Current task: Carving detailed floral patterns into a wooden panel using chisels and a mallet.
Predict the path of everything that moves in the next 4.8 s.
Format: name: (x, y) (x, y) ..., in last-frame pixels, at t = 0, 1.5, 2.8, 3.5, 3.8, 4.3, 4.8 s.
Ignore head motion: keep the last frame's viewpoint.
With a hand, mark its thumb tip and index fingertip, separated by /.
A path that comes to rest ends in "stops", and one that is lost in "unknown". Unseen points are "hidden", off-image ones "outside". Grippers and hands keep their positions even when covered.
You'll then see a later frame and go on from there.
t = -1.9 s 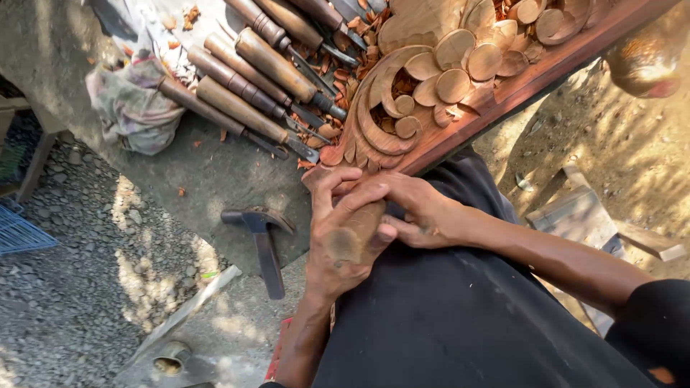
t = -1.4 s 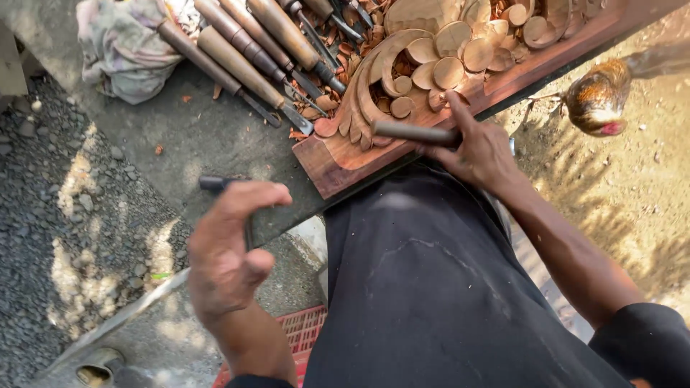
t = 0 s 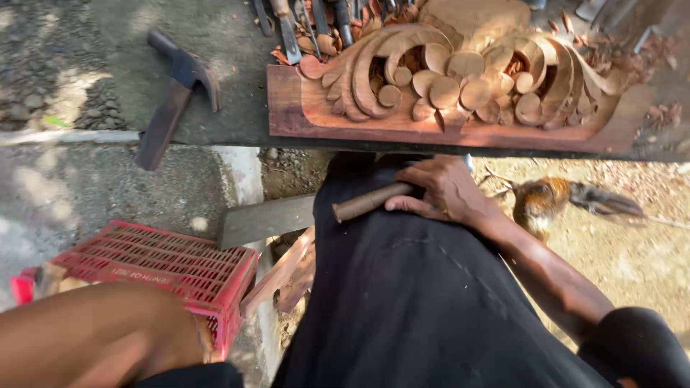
left hand: (214, 161)/(201, 137) (327, 204)/(313, 176) (407, 221)/(398, 202) (403, 219)/(396, 200) (401, 217)/(394, 198) (401, 218)/(396, 201) (364, 235)/(365, 237)
right hand: (389, 211)/(398, 184) (391, 208)/(396, 180) (421, 216)/(405, 185) (417, 215)/(404, 184) (415, 214)/(403, 183) stops

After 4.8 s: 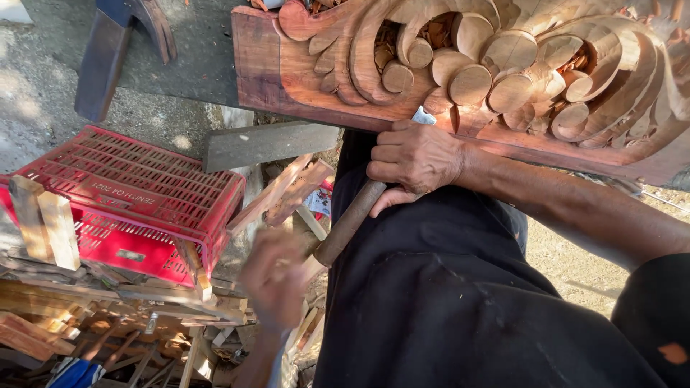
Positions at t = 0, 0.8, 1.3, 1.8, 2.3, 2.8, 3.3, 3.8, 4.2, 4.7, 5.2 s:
wooden-handled gouge chisel: (373, 190) (378, 203) (344, 174) (364, 188) (365, 182) (365, 184) (361, 176) (364, 167) (363, 178) (366, 179) (368, 171)
left hand: (300, 258)/(302, 257) (365, 241)/(363, 201) (331, 229)/(325, 196) (353, 224)/(353, 197) (352, 219)/(353, 191) (352, 218)/(354, 194) (304, 231)/(298, 234) (327, 205)/(305, 215) (343, 219)/(345, 187) (349, 219)/(349, 193) (345, 203)/(349, 177)
right hand: (377, 218)/(383, 177) (383, 225)/(387, 185) (386, 172)/(402, 103) (372, 213)/(352, 164) (368, 209)/(364, 169) (367, 215)/(377, 171) (357, 200)/(381, 162) (357, 193)/(381, 158) (360, 206)/(378, 168) (363, 220)/(385, 168) (355, 202)/(387, 163)

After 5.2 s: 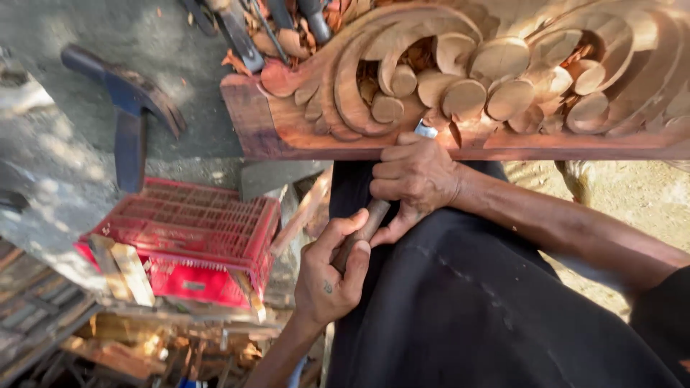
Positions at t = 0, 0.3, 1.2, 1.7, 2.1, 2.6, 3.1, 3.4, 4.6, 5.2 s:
wooden-handled gouge chisel: (378, 207) (379, 205) (388, 201) (390, 202) (375, 213) (374, 215) (373, 213) (375, 203) (383, 195) (390, 194)
left hand: (360, 244)/(361, 216) (329, 289)/(313, 296) (352, 272)/(330, 289) (370, 266)/(348, 276) (360, 257)/(363, 228) (363, 248)/(362, 220) (360, 250)/(361, 225) (364, 241)/(365, 218) (371, 233)/(369, 206) (376, 230)/(375, 202)
right hand: (372, 238)/(396, 195) (373, 234)/(399, 189) (381, 236)/(412, 189) (388, 244)/(413, 195) (377, 250)/(384, 201) (380, 253)/(386, 198) (376, 254)/(391, 200) (375, 245)/(392, 192) (383, 239)/(404, 182) (384, 230)/(408, 179)

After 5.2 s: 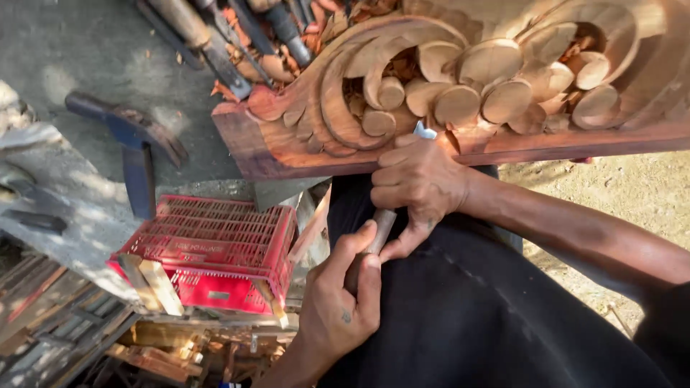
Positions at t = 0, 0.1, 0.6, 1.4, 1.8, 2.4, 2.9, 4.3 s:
wooden-handled gouge chisel: (385, 218) (384, 214) (387, 216) (430, 276) (386, 239) stops
left hand: (371, 256)/(369, 227) (373, 258)/(370, 227) (372, 259)/(371, 230) (397, 317)/(409, 278) (369, 279)/(373, 246) (368, 273)/(376, 241) (372, 271)/(380, 243) (369, 264)/(374, 241)
right hand: (382, 253)/(403, 201) (384, 251)/(404, 199) (385, 259)/(407, 202) (405, 296)/(429, 244) (393, 265)/(379, 222) (394, 260)/(385, 217) (393, 258)/(391, 214) (390, 260)/(401, 216)

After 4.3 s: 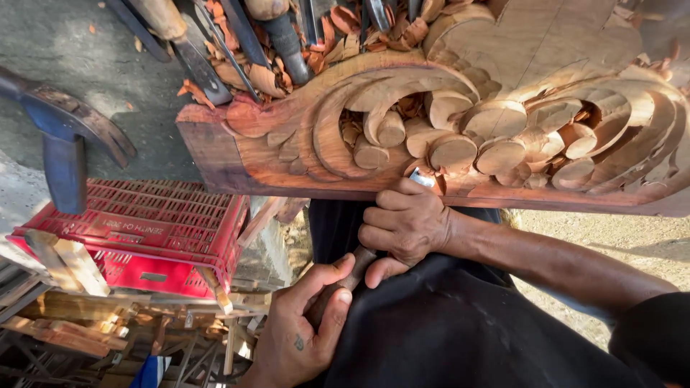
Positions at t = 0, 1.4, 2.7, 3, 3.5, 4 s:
wooden-handled gouge chisel: (364, 257) (366, 264) (370, 256) (374, 256) (394, 261) (470, 338)
left hand: (345, 291)/(349, 263) (345, 306)/(354, 273) (348, 299)/(354, 268) (358, 301)/(361, 267) (382, 299)/(383, 268) (436, 381)/(404, 378)
right hand: (365, 283)/(377, 235) (371, 279)/(362, 241) (376, 280)/(367, 236) (380, 288)/(373, 234) (383, 271)/(413, 240) (447, 336)/(471, 297)

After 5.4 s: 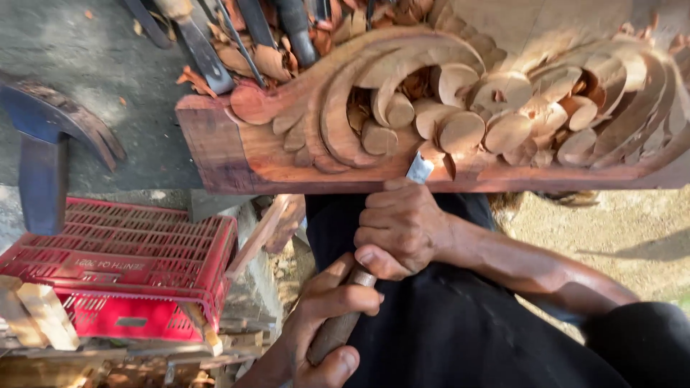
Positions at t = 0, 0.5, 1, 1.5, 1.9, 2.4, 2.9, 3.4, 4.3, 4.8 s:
wooden-handled gouge chisel: (364, 274) (372, 273) (359, 274) (386, 268) (386, 283) (388, 286) (389, 275) (387, 268) (382, 279) (388, 277)
left hand: (350, 359)/(371, 308) (356, 355)/(377, 300) (353, 363)/(371, 309) (363, 374)/(384, 327) (372, 377)/(392, 329) (376, 380)/(392, 330) (366, 384)/(383, 332) (356, 379)/(378, 326) (348, 382)/(377, 335) outside/(385, 339)
right hand: (358, 252)/(376, 246) (363, 235)/(383, 236) (352, 248)/(373, 244) (398, 268)/(405, 254) (402, 321)/(385, 263) (396, 313)/(399, 262) (384, 301)/(388, 246) (385, 296)/(396, 245) (385, 302)/(381, 253) (387, 304)/(387, 255)

